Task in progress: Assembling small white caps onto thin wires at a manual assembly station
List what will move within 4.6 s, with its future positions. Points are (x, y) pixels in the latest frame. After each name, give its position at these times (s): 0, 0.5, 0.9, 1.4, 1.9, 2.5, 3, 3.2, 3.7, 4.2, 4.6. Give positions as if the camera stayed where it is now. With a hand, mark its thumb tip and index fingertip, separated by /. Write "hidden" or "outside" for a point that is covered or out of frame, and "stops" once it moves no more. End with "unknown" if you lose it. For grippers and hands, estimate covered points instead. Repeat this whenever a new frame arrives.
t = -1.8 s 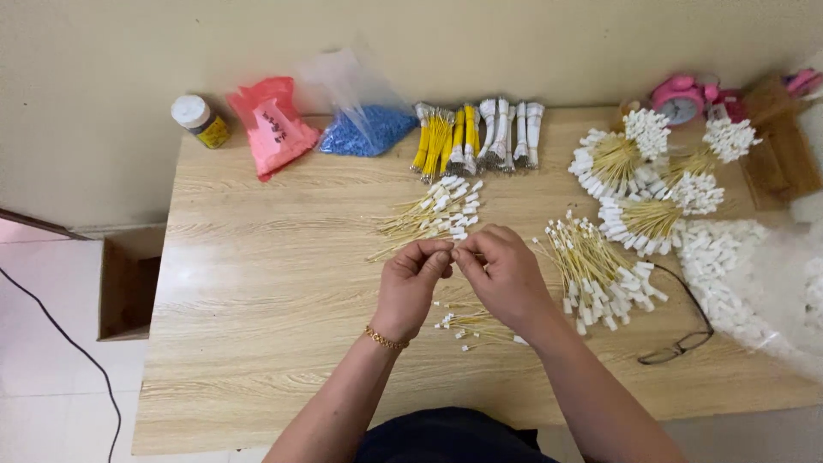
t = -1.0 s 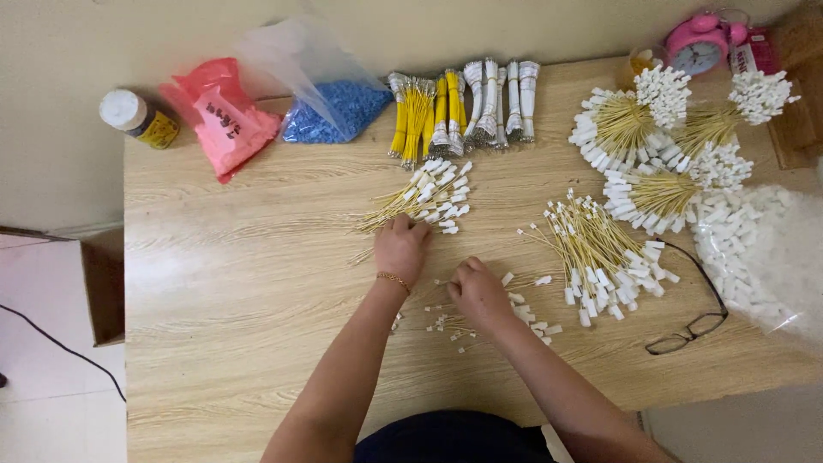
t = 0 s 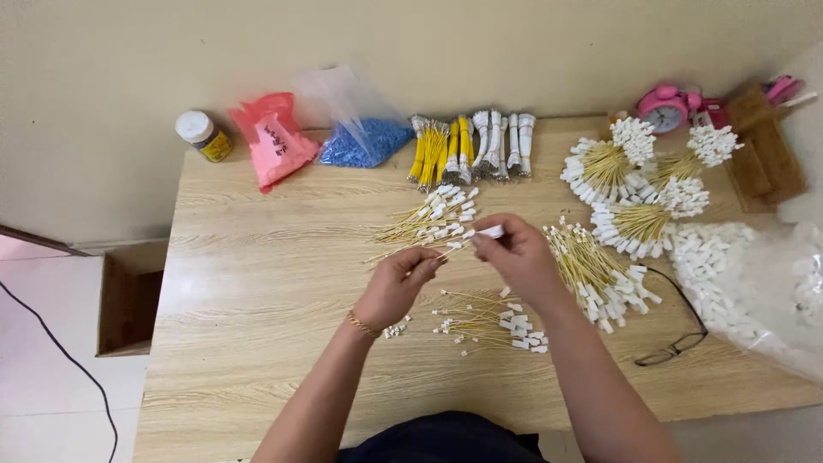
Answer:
yellow wire with white connector: (463, 246) (437, 272) (445, 290) (454, 282) (463, 278) (461, 276) (461, 275) (461, 275) (448, 263) (460, 276) (461, 276)
left hand: (438, 263)/(444, 260) (430, 275)/(428, 275) (419, 303)/(416, 293) (408, 318)/(404, 316) (433, 278)/(430, 259) (430, 275)/(438, 265) (431, 274)/(437, 264) (432, 274)/(437, 267) (424, 267)/(430, 259) (428, 271)/(433, 264) (433, 273)/(437, 265)
right hand: (476, 244)/(476, 226) (440, 268)/(440, 261) (444, 289)/(443, 290) (451, 286)/(450, 282) (458, 282)/(458, 284) (457, 280)/(459, 285) (454, 277)/(459, 285) (452, 278)/(457, 287) (458, 263)/(452, 258) (449, 282)/(455, 281) (455, 275)/(460, 280)

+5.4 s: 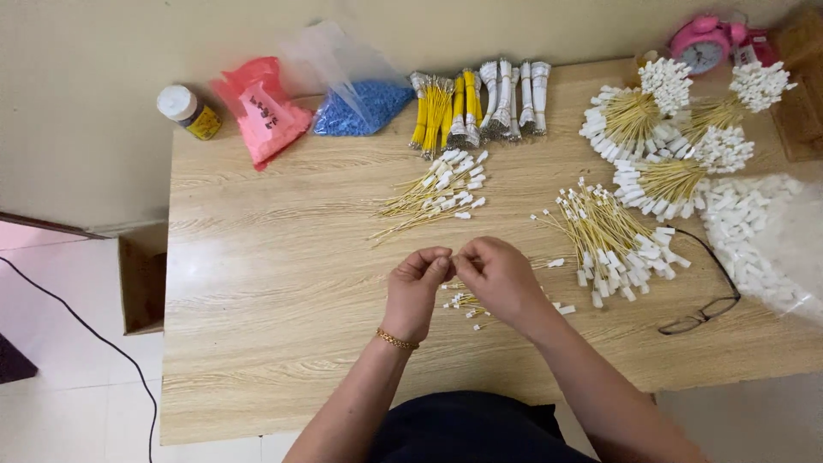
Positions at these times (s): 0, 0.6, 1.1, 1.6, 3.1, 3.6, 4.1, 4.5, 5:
yellow wire with white connector: (418, 225) (419, 223) (445, 229) (464, 238) (452, 258) (460, 256) (458, 255) (455, 257) (450, 250)
small white cap: hidden hidden hidden hidden (411, 245) (429, 248) (434, 251) (438, 252) (432, 247)
left hand: (446, 258)/(449, 250) (456, 278)/(456, 272) (443, 234)/(438, 212) (419, 253)/(422, 253) (409, 249)/(412, 238) (420, 247)/(429, 240) (424, 248)/(435, 246) (428, 247)/(435, 252) (424, 241)/(428, 247)
right hand: (458, 261)/(465, 265) (463, 224)/(469, 214) (460, 232)/(463, 223) (520, 236)/(523, 232) (445, 265)/(444, 260) (451, 259)/(453, 262) (450, 258)/(455, 263) (449, 257)/(454, 263) (458, 249)/(444, 248)

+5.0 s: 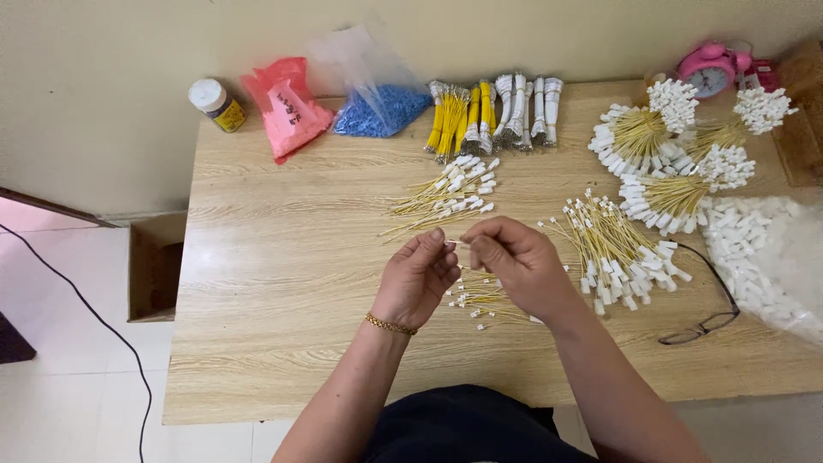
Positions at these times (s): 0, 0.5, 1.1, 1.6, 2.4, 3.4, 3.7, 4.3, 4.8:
yellow wire with white connector: (463, 243) (468, 250) (468, 250) (464, 267) hidden hidden hidden hidden hidden
bunch of capped yellow wires: (494, 301) (494, 301) (494, 301) (494, 301) (548, 249) (562, 232) (557, 224) stops
yellow wire with white connector: hidden hidden hidden hidden hidden hidden (443, 224) (464, 244) (474, 254)
small white cap: (445, 240) (448, 246) (450, 246) (452, 263) hidden hidden hidden hidden hidden
left hand: (437, 234)/(441, 240) (439, 238)/(442, 234) (442, 239)/(440, 234) (448, 258)/(445, 252) (428, 237)/(428, 230) (460, 289)/(457, 287) (434, 266)/(435, 262) (467, 256)/(464, 222) (425, 259)/(428, 260)
right hand: (473, 237)/(460, 236) (462, 249)/(467, 256) (465, 250)/(471, 259) (458, 266)/(467, 273) (540, 260)/(542, 247) (517, 275)/(521, 272) (539, 226)/(547, 217) (484, 251)/(479, 220) (516, 260)/(511, 232)

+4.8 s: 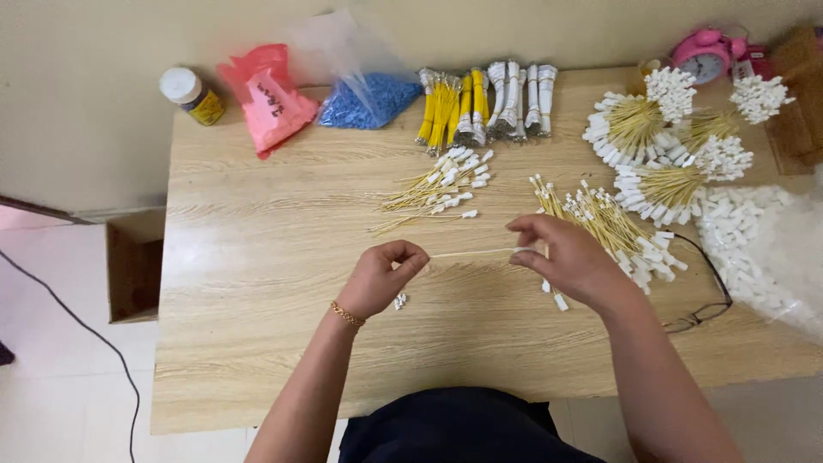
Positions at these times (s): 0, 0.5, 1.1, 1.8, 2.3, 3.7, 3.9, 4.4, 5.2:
yellow wire with white connector: (473, 253) (446, 265) (468, 263) (482, 259) (485, 261) (475, 256) (479, 255) (479, 256) (470, 272)
left hand: (422, 259)/(425, 259) (431, 271)/(432, 269) (402, 277)/(397, 280) (440, 243)/(451, 240) (450, 249)/(460, 245) (442, 239)/(450, 236) (445, 241)/(453, 240) (448, 243)/(456, 242) (443, 270)/(442, 270)
right hand: (517, 259)/(512, 229) (443, 266)/(443, 269) (461, 260)/(461, 263) (469, 262)/(472, 262) (479, 259)/(483, 262) (470, 260)/(467, 260) (474, 255)/(477, 258) (476, 249)/(478, 256) (468, 247)/(471, 241)

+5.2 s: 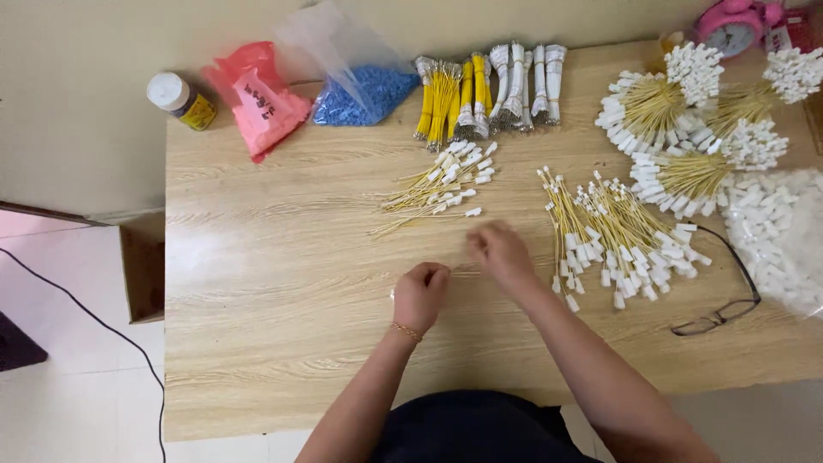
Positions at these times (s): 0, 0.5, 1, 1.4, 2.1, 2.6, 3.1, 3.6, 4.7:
yellow wire with white connector: (428, 217) (451, 234) (468, 257) (444, 269) (465, 260) (469, 265) (465, 262) (475, 264) (474, 271)
small white cap: hidden hidden hidden hidden hidden (447, 263) (447, 261) (426, 247) (450, 264)
left hand: (447, 273)/(446, 273) (463, 255)/(450, 220) (431, 265)/(435, 266) (432, 274)/(435, 272) (405, 286)/(398, 281) (448, 261)/(448, 258) (441, 259)/(446, 260) (416, 244)/(426, 239) (438, 252)/(446, 261)
right hand: (472, 249)/(474, 242) (475, 244)/(470, 232) (514, 264)/(505, 254) (442, 276)/(443, 270) (463, 267)/(461, 263) (462, 270)/(461, 264) (458, 265)/(459, 262) (463, 266)/(464, 270) (458, 275)/(466, 277)

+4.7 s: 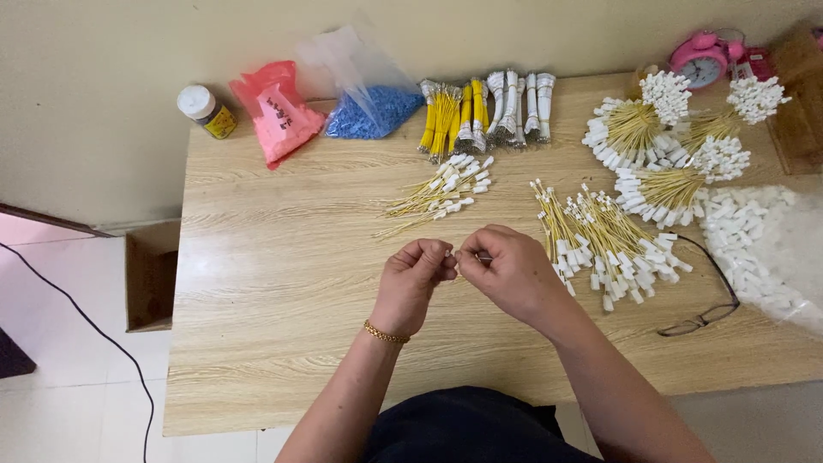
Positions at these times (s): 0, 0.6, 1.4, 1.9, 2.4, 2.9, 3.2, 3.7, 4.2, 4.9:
yellow wire with white connector: (473, 256) (471, 258) (467, 254) (470, 253) (468, 253) (473, 287) stops
yellow wire with white connector: hidden hidden hidden hidden hidden (419, 224) (423, 221) (449, 219) (467, 242) (472, 255)
small white cap: (451, 252) (453, 254) (439, 248) (447, 251) (450, 250) (441, 267) (438, 275) stops
left hand: (440, 241)/(448, 250) (449, 245)/(451, 255) (433, 235)/(432, 235) (438, 238)/(437, 233) (442, 240)/(439, 234) (443, 268)/(441, 266) (434, 266)/(431, 266) (454, 228)/(448, 212) (441, 251)/(441, 250) (409, 296)/(401, 280)
right hand: (459, 256)/(467, 259) (458, 259)/(466, 264) (459, 259)/(460, 258) (460, 255)/(467, 258) (456, 252)/(466, 257) (464, 246)/(469, 248) (452, 214)/(449, 203) (467, 225)/(464, 216) (490, 248)/(487, 236) (470, 261)/(466, 257)

